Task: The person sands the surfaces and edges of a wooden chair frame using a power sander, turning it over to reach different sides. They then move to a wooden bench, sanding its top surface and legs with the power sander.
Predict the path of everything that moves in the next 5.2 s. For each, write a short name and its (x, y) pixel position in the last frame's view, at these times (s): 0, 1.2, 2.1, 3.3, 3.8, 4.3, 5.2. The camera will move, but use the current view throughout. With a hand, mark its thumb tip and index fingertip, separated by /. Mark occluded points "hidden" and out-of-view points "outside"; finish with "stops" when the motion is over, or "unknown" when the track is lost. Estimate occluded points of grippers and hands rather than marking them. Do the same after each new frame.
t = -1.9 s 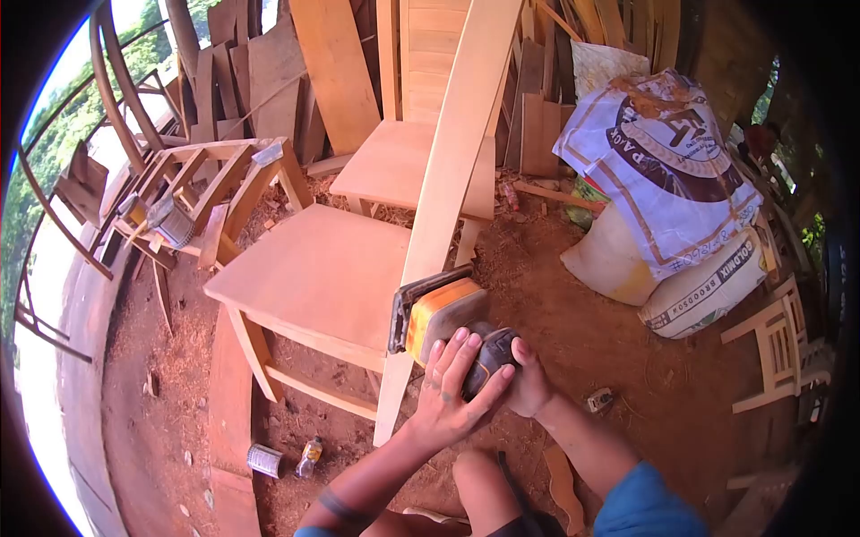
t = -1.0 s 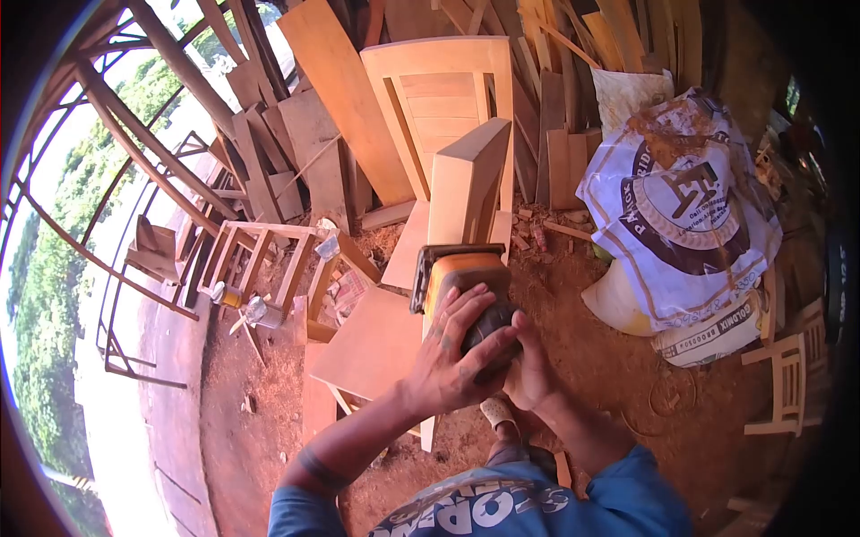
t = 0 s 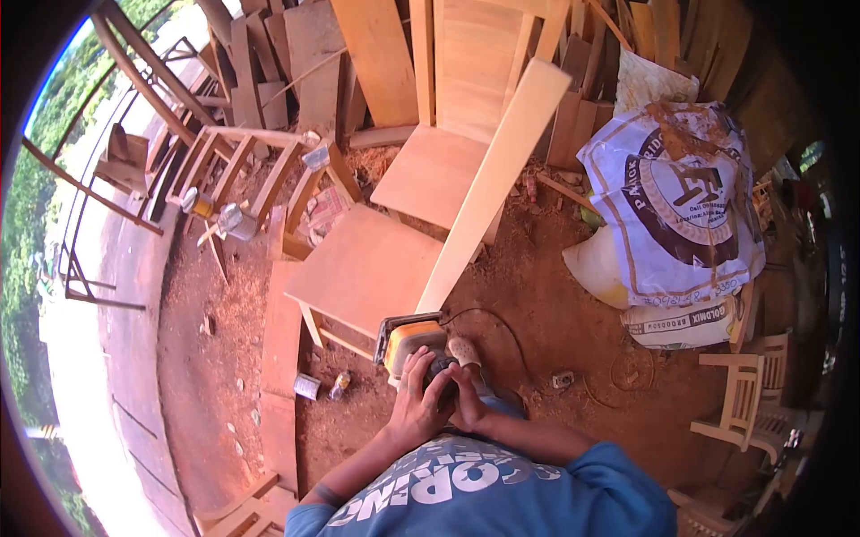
orange and grey power sander: (418, 353) (354, 411) (398, 380) (401, 370) (403, 371) (369, 358) (329, 341)
left hand: (454, 395)/(452, 368) (363, 424)/(337, 412) (400, 387)/(384, 385) (406, 375)/(390, 375) (408, 377)/(393, 378) (370, 364)/(356, 364) (336, 349)/(320, 345)
right hand: (451, 364)/(420, 364) (364, 426)/(369, 435) (454, 304)/(411, 299) (482, 251)/(445, 238) (484, 254)/(445, 239) (485, 255)/(446, 237) (485, 255)/(454, 232)

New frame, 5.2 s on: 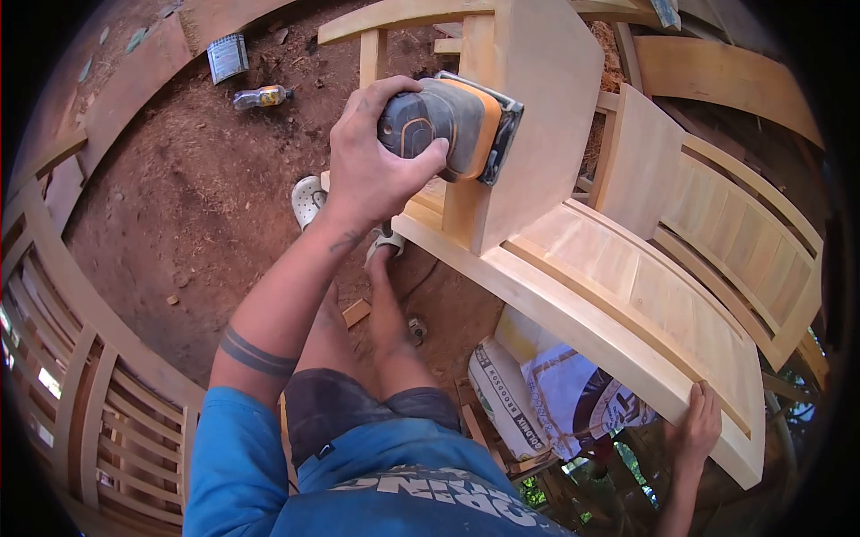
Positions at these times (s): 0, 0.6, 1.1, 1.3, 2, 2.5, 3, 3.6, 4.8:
orange and grey power sander: (449, 128) (459, 72) (459, 183) (478, 66) (492, 29) outside (492, 19) (475, 61) (550, 10)
left hand: (436, 156)/(417, 98) (439, 86)/(422, 31) (441, 223)/(447, 169) (451, 102)/(453, 33) (459, 55)/outside outside (462, 32)/outside (443, 89)/(440, 26) (521, 12)/outside

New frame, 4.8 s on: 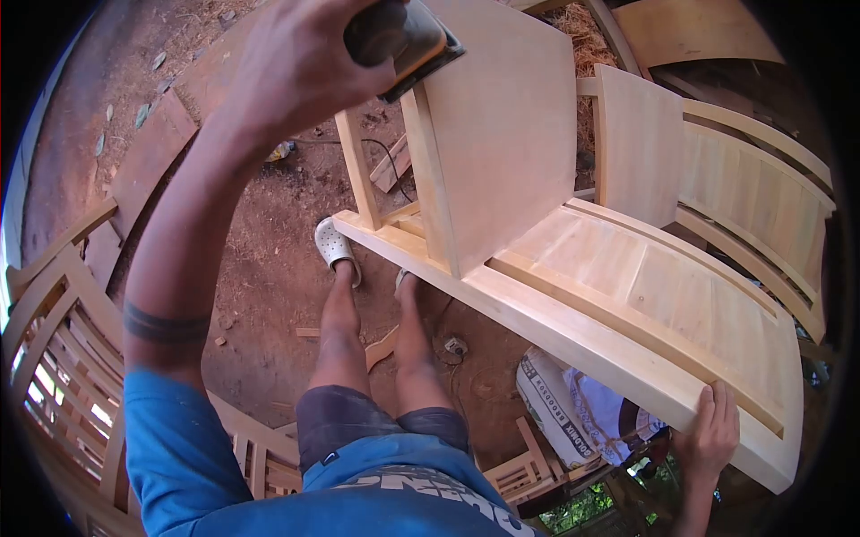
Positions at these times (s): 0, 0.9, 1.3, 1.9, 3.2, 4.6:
orange and grey power sander: (406, 40) (411, 285) (409, 291) (363, 97) (389, 278) (347, 114)
left hand: (381, 56)/(402, 3) (406, 314)/(385, 278) (405, 318)/(386, 284) (351, 102)/(319, 64) (389, 303)/(370, 265) (358, 136)/(331, 102)
right hand: (691, 409)/(712, 389) (691, 414)/(714, 389) (691, 412)/(714, 391) (680, 416)/(712, 392) (421, 149)/(457, 85) outside

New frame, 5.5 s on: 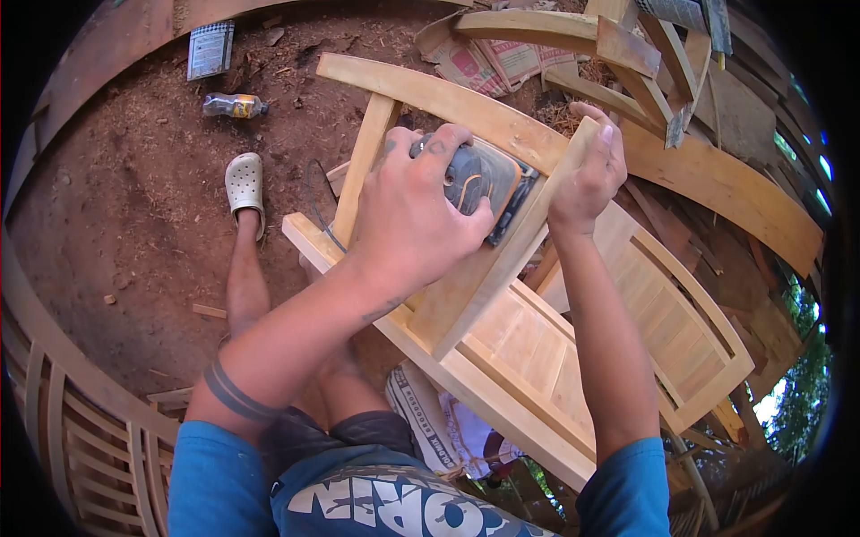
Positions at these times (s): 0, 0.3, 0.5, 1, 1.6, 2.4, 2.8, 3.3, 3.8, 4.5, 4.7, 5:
orange and grey power sander: (477, 184) (480, 184) (480, 185) (426, 280) (430, 252) (469, 180) (452, 230) (404, 315) (405, 317) (406, 323) (410, 328) (400, 337)
left hand: (468, 198)/(457, 139) (473, 201)/(463, 139) (472, 203)/(464, 141) (422, 314)/(413, 268) (424, 282)/(415, 232) (460, 197)/(447, 139) (450, 260)/(440, 204) (404, 348)/(393, 312) (402, 348)/(393, 313) (401, 351)/(383, 313) (400, 349)/(397, 308) (396, 338)/(395, 284)
right hand: (611, 124)/(574, 108) (611, 124)/(574, 108) (610, 124)/(573, 107) (607, 123)/(573, 106) (607, 124)/(574, 106) (608, 124)/(574, 105) (608, 124)/(572, 106) (607, 124)/(572, 106) (606, 125)/(571, 106) (604, 131)/(583, 122) stops

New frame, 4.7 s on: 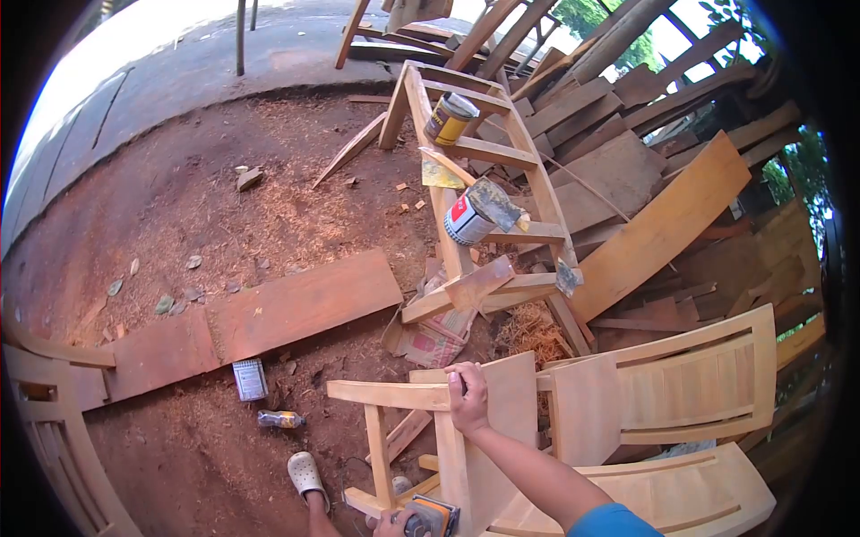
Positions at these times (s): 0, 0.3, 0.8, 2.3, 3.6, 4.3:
left hand: (427, 532)/(413, 509) (425, 529)/(415, 501) (421, 516)/(413, 498) (443, 517)/(423, 509) (435, 516)/(416, 505) (428, 512)/(411, 501)

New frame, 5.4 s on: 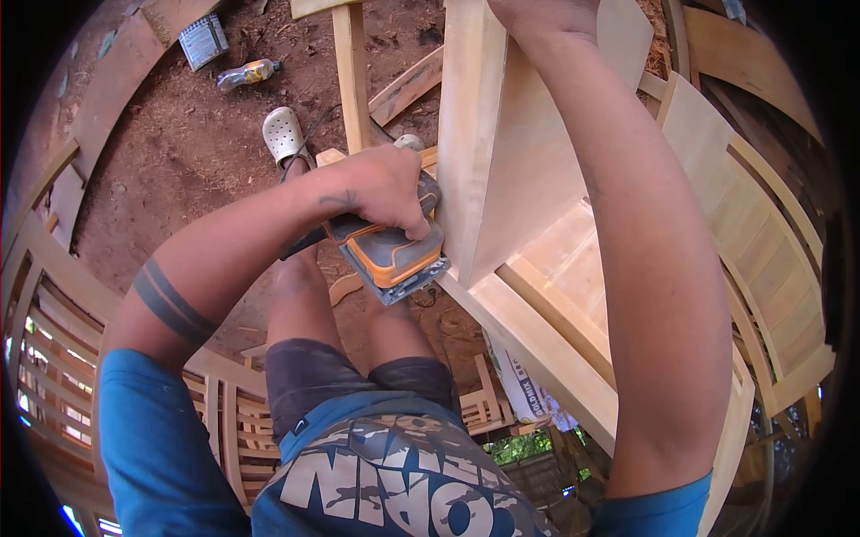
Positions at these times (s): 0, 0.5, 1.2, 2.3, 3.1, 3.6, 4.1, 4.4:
orange and grey power sander: (392, 243) (392, 259) (368, 239) (366, 109) (363, 147) (383, 104) (368, 26) (363, 9)
left hand: (412, 235)/(393, 199) (404, 250)/(376, 202) (357, 245)/(330, 199) (385, 170)/(341, 92) (378, 213)/(352, 151) (369, 205)/(387, 185) (365, 127)/(379, 97) (373, 102)/(384, 78)

